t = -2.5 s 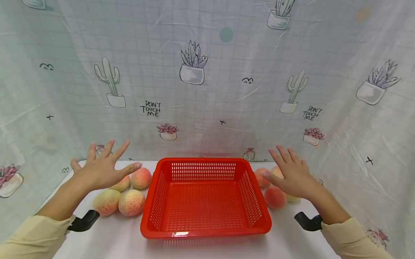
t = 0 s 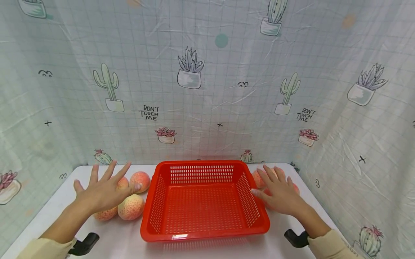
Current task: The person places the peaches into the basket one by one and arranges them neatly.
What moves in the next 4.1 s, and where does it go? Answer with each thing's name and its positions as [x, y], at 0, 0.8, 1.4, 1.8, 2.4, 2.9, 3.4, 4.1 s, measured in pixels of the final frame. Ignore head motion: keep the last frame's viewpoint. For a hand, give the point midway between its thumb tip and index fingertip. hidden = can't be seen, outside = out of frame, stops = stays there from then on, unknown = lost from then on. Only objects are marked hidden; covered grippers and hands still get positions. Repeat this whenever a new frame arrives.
left hand: [131, 176] [131, 178] [121, 181] [111, 184] [98, 188] [98, 192] [103, 196] [106, 203]

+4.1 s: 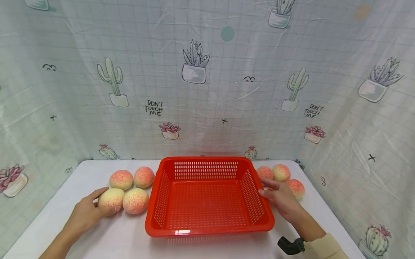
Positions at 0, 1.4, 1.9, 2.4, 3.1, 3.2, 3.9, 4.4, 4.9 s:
yellow and pink peach: [111, 201] [103, 194] [110, 190] [121, 184] [144, 174] [148, 174] [168, 172] [176, 172] [180, 171]
left hand: [110, 198] [102, 191] [112, 187] [124, 179] [147, 170] [150, 170] [170, 170] [176, 172] [181, 172]

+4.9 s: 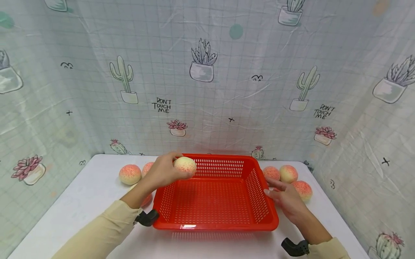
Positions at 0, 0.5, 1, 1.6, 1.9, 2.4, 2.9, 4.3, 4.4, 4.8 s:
yellow and pink peach: [185, 168] [193, 166] [206, 168] [218, 170] [223, 172] [231, 174] [236, 175] [241, 179] stops
left hand: [187, 168] [195, 167] [208, 167] [219, 171] [225, 172] [232, 175] [237, 176] stops

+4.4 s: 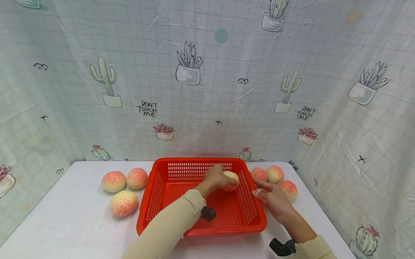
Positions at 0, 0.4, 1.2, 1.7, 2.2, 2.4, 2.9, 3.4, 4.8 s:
left hand: [230, 181] [228, 180] [227, 179] [229, 181] [227, 180] [228, 182] [227, 181] [208, 165] [126, 182]

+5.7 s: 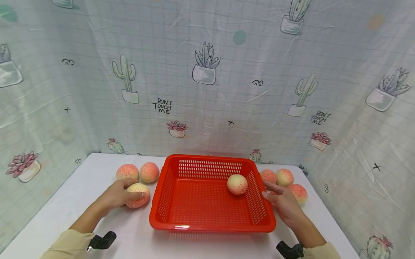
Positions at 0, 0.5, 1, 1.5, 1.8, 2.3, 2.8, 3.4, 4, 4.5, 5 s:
yellow and pink peach: [137, 195] [135, 195] [132, 189] [137, 181] [142, 176] [150, 171] [158, 169] [170, 165] [179, 164] [183, 163] [188, 164]
left hand: [139, 187] [136, 187] [135, 181] [140, 175] [145, 170] [154, 165] [161, 162] [174, 158] [182, 159] [186, 157] [191, 158]

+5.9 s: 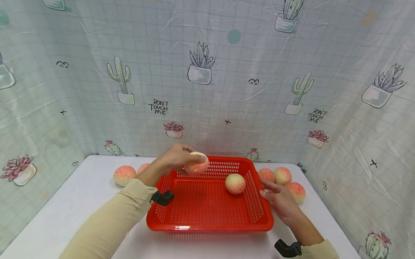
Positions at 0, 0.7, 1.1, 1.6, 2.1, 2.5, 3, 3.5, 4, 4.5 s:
yellow and pink peach: [196, 163] [204, 167] [208, 168] [211, 170] [213, 171] [214, 172] [215, 174] [216, 177] stops
left hand: [200, 160] [209, 164] [211, 166] [210, 168] [214, 169] [215, 169] [215, 170] [216, 173] [216, 173] [218, 176]

